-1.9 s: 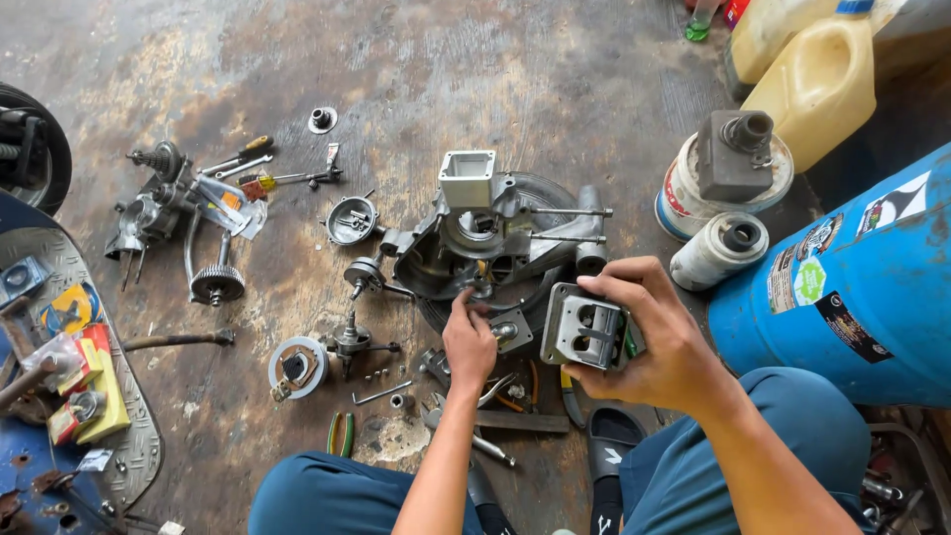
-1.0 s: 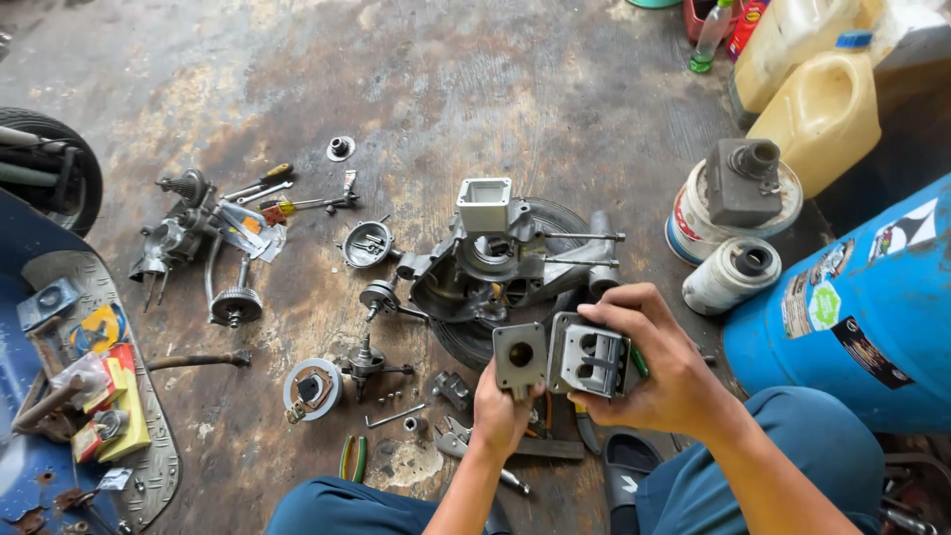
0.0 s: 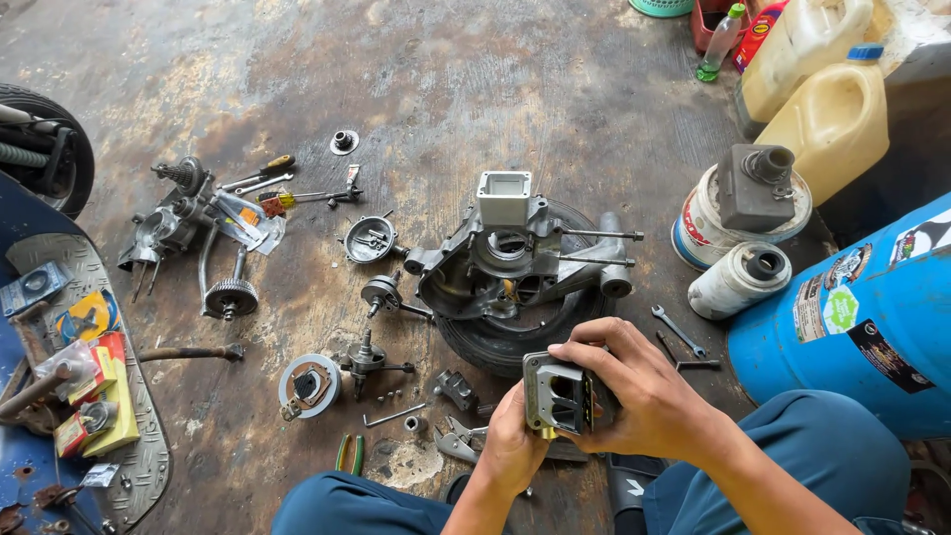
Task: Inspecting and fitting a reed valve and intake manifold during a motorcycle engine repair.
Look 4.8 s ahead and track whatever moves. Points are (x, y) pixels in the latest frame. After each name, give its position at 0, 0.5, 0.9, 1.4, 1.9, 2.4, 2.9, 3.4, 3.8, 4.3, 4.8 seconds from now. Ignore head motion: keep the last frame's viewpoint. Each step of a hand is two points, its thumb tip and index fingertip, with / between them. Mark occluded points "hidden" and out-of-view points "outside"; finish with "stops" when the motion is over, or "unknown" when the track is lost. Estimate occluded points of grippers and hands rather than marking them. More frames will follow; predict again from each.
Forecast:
metal reed valve block: (566, 397) (572, 396) (574, 399) (578, 400) (579, 405) (589, 399) (597, 401) (602, 405) (600, 402) (594, 399) (589, 395)
curved metal intake manifold with flange: (539, 427) (549, 424) (550, 427) (560, 424) (572, 430) (559, 428) (537, 415) (534, 410) (524, 412) (528, 404) (538, 412)
left hand: (527, 377)/(571, 375) (530, 378)/(571, 376) (533, 379)/(571, 367) (511, 378)/(573, 358) (531, 390)/(573, 366) (540, 394)/(574, 366) (556, 414)/(568, 381) (566, 425)/(561, 383) (579, 431)/(555, 385) (570, 421)/(551, 380) (553, 410)/(544, 373)
right hand: (578, 428)/(554, 348) (574, 427)/(558, 348) (579, 427)/(554, 349) (581, 427)/(559, 350) (576, 428)/(557, 352) (581, 438)/(560, 355) (586, 453)/(555, 364) (591, 457)/(557, 362) (589, 453)/(562, 367) (589, 449)/(556, 366) (584, 459)/(556, 355)

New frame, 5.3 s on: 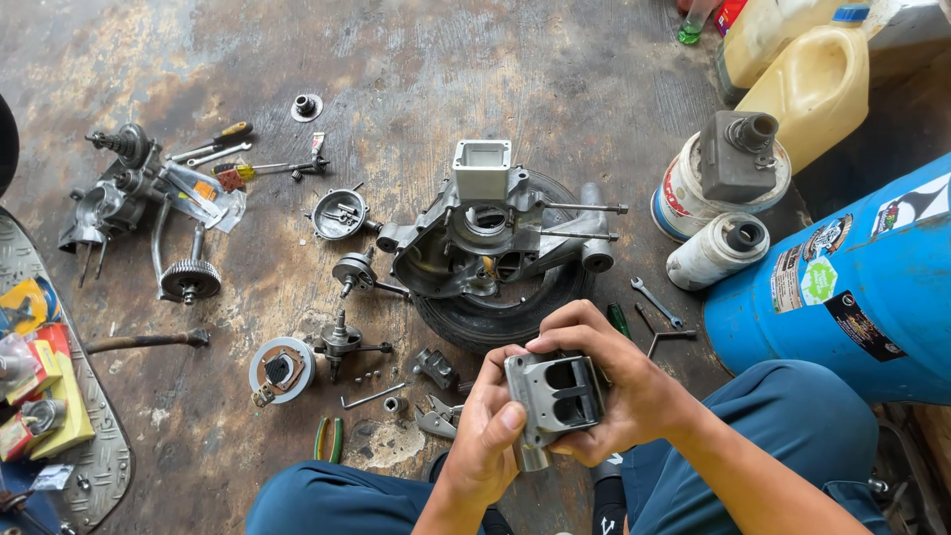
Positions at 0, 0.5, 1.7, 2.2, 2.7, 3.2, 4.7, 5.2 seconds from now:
metal reed valve block: (560, 394) (540, 397) (544, 402) (543, 404) (543, 406) (537, 410) (520, 397) (519, 393)
curved metal intake manifold with flange: (528, 443) (521, 440) (525, 444) (524, 443) (524, 444) (518, 441) (510, 432) (509, 430)
left hand: (518, 408)/(528, 350) (505, 406)/(538, 351) (507, 412)/(530, 354) (505, 417)/(524, 352) (505, 413)/(530, 353) (489, 402)/(525, 347) (477, 382)/(513, 365) (476, 381)/(512, 352)
right hand: (557, 446)/(534, 350) (553, 434)/(526, 349) (554, 436)/(528, 352) (557, 436)/(523, 354) (553, 433)/(522, 355) (547, 430)/(522, 360) (544, 429)/(512, 350) (543, 426)/(513, 347)

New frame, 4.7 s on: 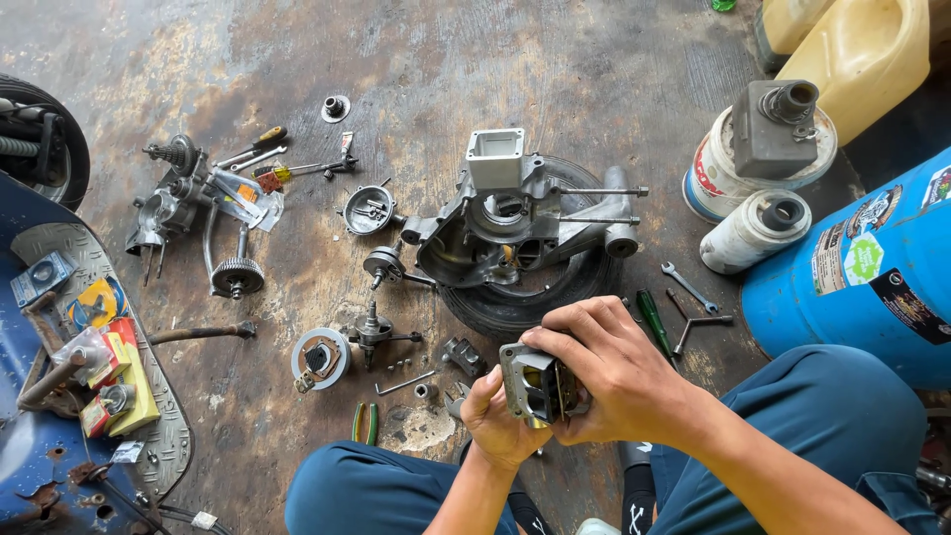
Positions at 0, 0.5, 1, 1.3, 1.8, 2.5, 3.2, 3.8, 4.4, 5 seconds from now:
metal reed valve block: (536, 385) (536, 381) (535, 383) (534, 384) (534, 385) (568, 380) (585, 348) (579, 373) (586, 353) (625, 314)
curved metal intake manifold with flange: (530, 421) (529, 418) hidden hidden hidden (523, 373) (486, 350) (475, 355) (491, 337) (524, 322)
left hand: (497, 371)/(532, 355) (496, 370)/(531, 342) (493, 370)/(533, 351) (493, 373)/(528, 357) (494, 378)/(530, 332) (536, 388)/(514, 330) (469, 355)/(470, 308) (451, 358)/(460, 306) (506, 333)/(484, 301) (538, 320)/(528, 312)
right hand: (562, 417)/(526, 339) (561, 414)/(527, 335) (556, 409)/(526, 335) (556, 414)/(524, 337) (555, 416)/(539, 325) (553, 404)/(540, 340) (582, 389)/(585, 305) (584, 424)/(575, 325) (576, 381)/(574, 307) (612, 350)/(613, 258)

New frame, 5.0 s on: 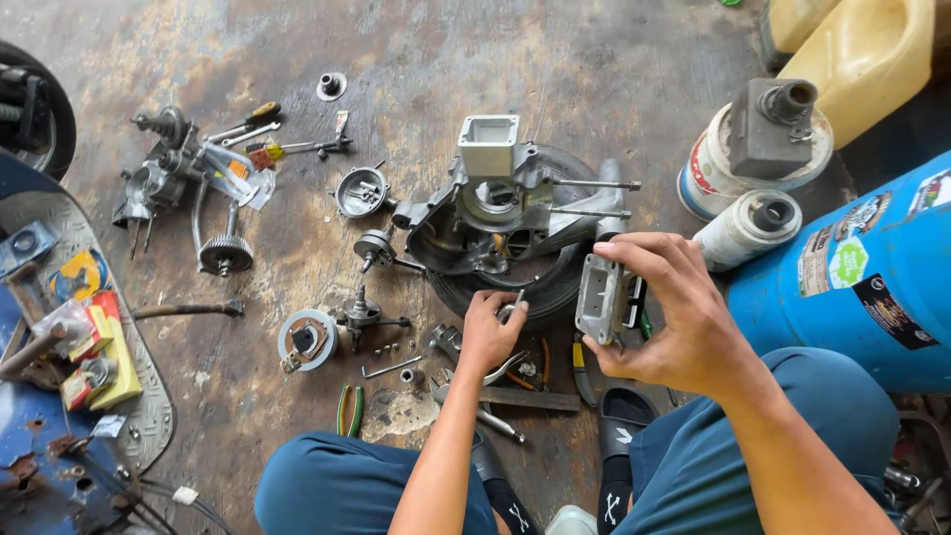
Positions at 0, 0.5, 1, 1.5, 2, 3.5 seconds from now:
metal reed valve block: (606, 300) (609, 293) (599, 299) (590, 316) (564, 342) (535, 361)
curved metal intake manifold with flange: (511, 309) (513, 297) (524, 302) (516, 309) (540, 326) (509, 348)
left hand: (525, 308)/(515, 299) (518, 298)/(519, 294) (529, 326)/(528, 294) (501, 296)/(506, 288) (545, 345)/(529, 311) (512, 354)/(499, 316)
right hand: (592, 336)/(597, 243) (594, 329)/(601, 235) (590, 334)/(591, 244) (577, 352)/(578, 265) (569, 371)/(542, 303) (536, 390)/(513, 320)

